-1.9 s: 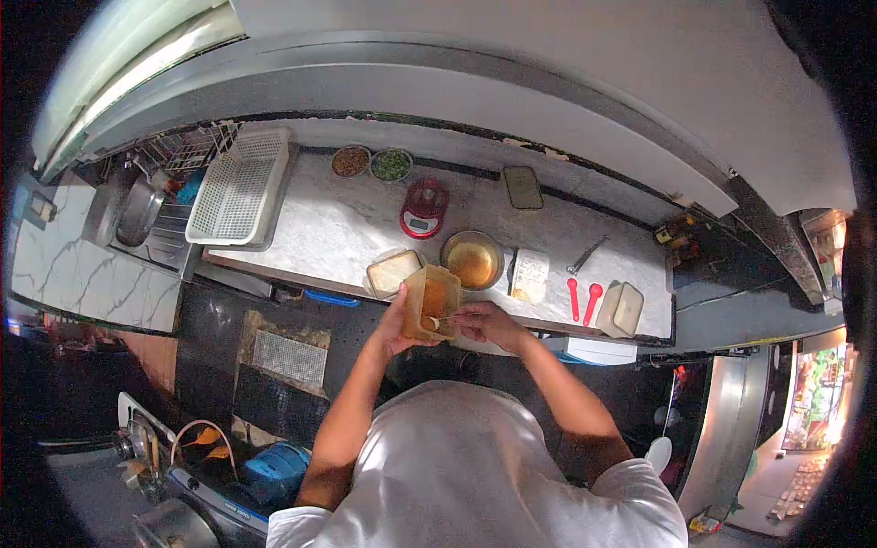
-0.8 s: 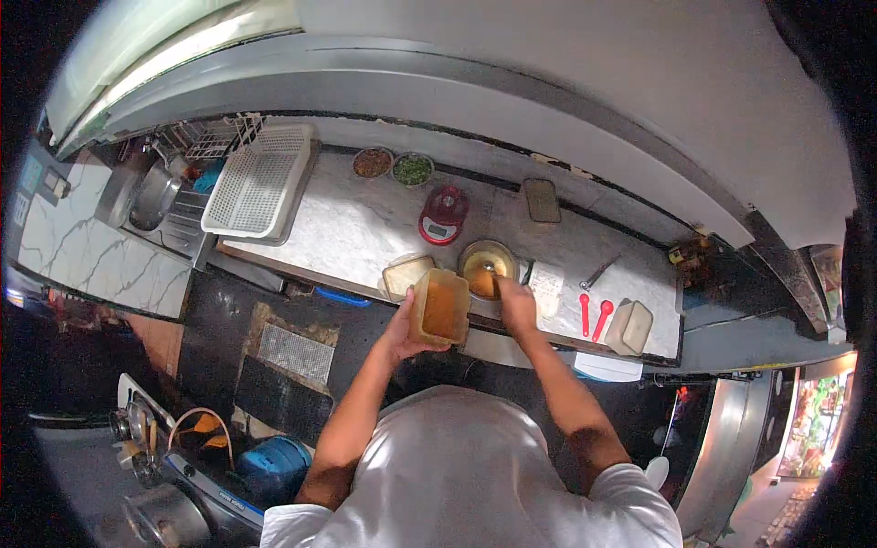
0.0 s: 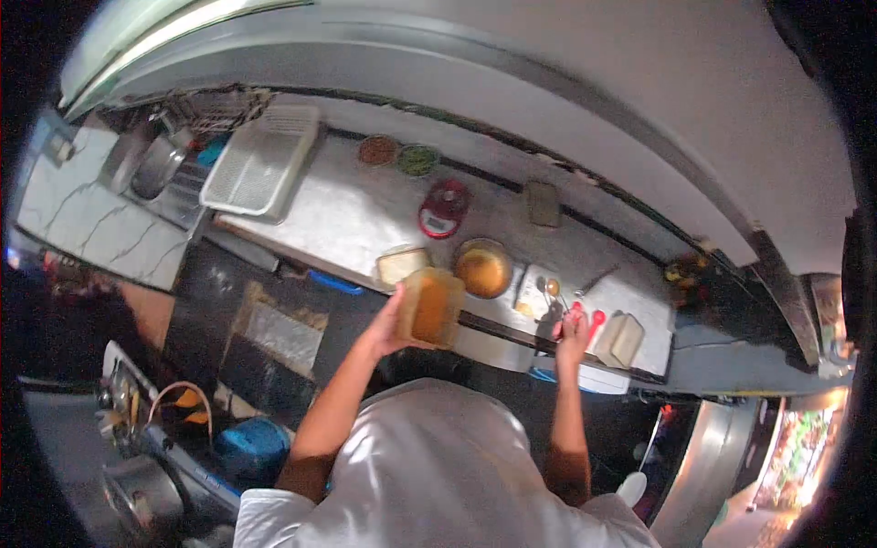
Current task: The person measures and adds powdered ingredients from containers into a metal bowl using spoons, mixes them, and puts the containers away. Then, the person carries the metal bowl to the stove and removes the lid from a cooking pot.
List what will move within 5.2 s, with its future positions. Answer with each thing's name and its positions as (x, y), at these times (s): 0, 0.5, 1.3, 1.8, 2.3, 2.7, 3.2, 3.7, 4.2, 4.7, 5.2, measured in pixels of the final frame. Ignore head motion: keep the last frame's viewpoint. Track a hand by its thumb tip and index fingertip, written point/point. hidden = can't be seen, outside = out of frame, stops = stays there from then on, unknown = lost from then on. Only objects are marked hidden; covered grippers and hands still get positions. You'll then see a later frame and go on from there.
plastic container of orange powder: (429, 308) (429, 311) (426, 312) (424, 307) (419, 308) (403, 303) (350, 312) (330, 320) (328, 316) (354, 309) (393, 300)
translucent rectangular container lid: (403, 264) (403, 264) (403, 264) (403, 264) (403, 264) (403, 264) (403, 264) (393, 270) (359, 310) (371, 304) (399, 291)
metal measuring spoon: (556, 293) (427, 320) (435, 314) (426, 328) (450, 305) (487, 268) (561, 315) stops
left hand: (399, 278)/(437, 288) (401, 278)/(439, 290) (401, 277)/(433, 291) (398, 274)/(430, 289) (390, 275)/(427, 287) (371, 276)/(415, 287) (311, 298)/(358, 291) (291, 306)/(332, 294) (295, 307)/(329, 290) (334, 308)/(368, 294) (352, 291)/(399, 274)
right hand: (565, 312)/(561, 314) (439, 331)/(441, 327) (451, 333)/(446, 321) (445, 326)/(438, 319) (474, 301)/(465, 304) (508, 282)/(501, 266) (563, 325)/(566, 326) (405, 310)/(402, 285) (367, 293)/(369, 277) (356, 332)/(374, 272) (401, 324)/(418, 283)

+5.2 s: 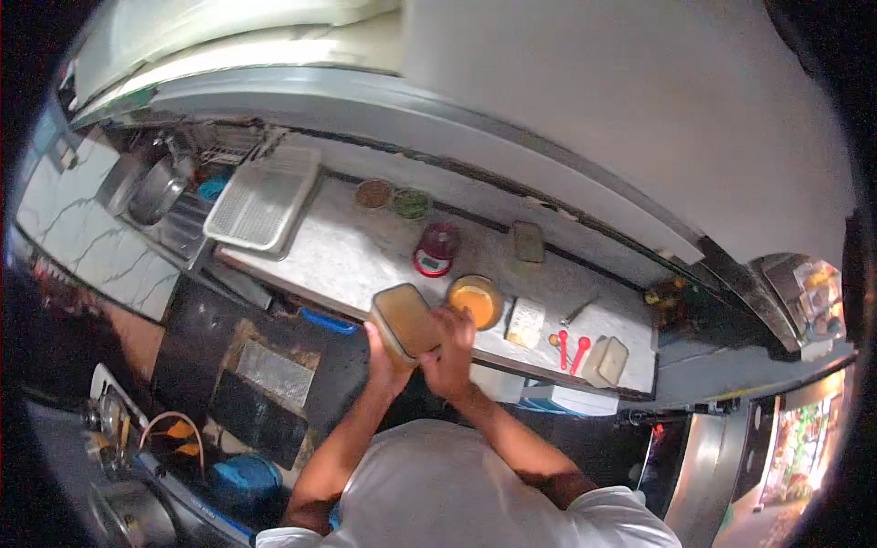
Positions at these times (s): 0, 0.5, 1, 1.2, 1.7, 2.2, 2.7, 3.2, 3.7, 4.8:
plastic container of orange powder: (404, 326) (526, 331) (626, 351) (623, 351) (622, 340) (585, 262) hidden hidden hidden hidden
translucent rectangular container lid: (408, 319) (544, 329) (636, 350) (632, 348) (633, 338) (593, 256) hidden hidden hidden hidden
metal bowl of powder mix: (474, 301) (474, 301) (474, 301) (474, 301) (474, 301) (474, 304) (406, 333) (230, 383) (175, 340) (107, 335)
left hand: (365, 319)/(406, 304) (510, 321)/(511, 317) (473, 341)/(473, 336) (421, 340)/(423, 337) (417, 329)/(415, 328) (462, 312)/(449, 314) (404, 360)/(388, 340) (223, 404)/(227, 400) unknown
right hand: (414, 345)/(429, 309) (526, 353)/(562, 322) (615, 349)/(646, 345) (607, 355)/(647, 358) (598, 349)/(621, 352) (567, 278)/(577, 268) (439, 334)/(447, 316) (240, 374)/(240, 371) (177, 328)/(182, 323) (96, 330)/(100, 322)

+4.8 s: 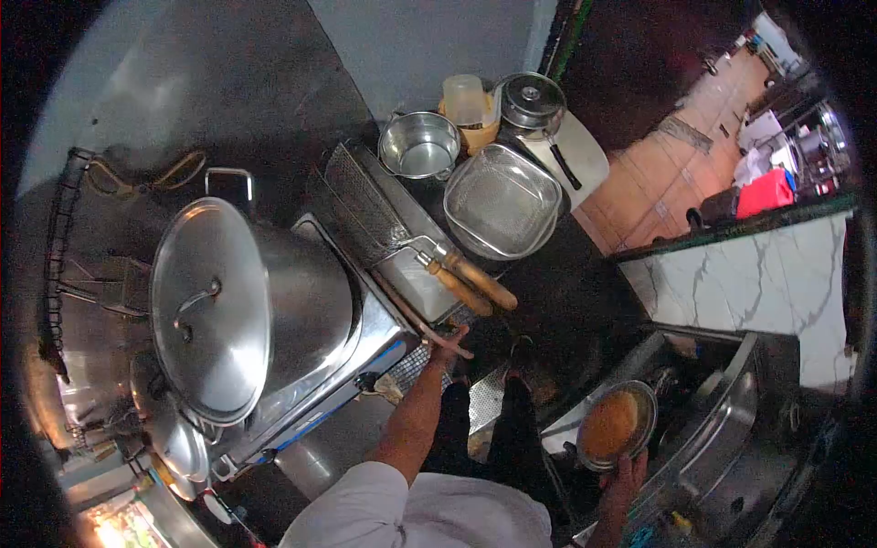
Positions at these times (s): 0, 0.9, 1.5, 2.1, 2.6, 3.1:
metal bowl of powder mix: (615, 425) (595, 270) (548, 270) (322, 238) (105, 261) (85, 293)
orange pot holder: hidden (441, 426) (101, 288) (183, 310) (184, 416) (203, 407)
large steel stockpot lid: (208, 310) (208, 310) (208, 310) (166, 318) (177, 410) (195, 402)
left hand: (443, 317)/(451, 308) (436, 408)/(430, 407) (59, 399)/(61, 368) (117, 351)/(119, 333) (143, 443)/(134, 424) (163, 430)/(169, 413)
right hand: (629, 447)/(639, 434) (624, 276)/(617, 248) (597, 269)/(592, 245) (459, 205)/(449, 172) (194, 179)/(198, 153) (140, 220)/(130, 182)

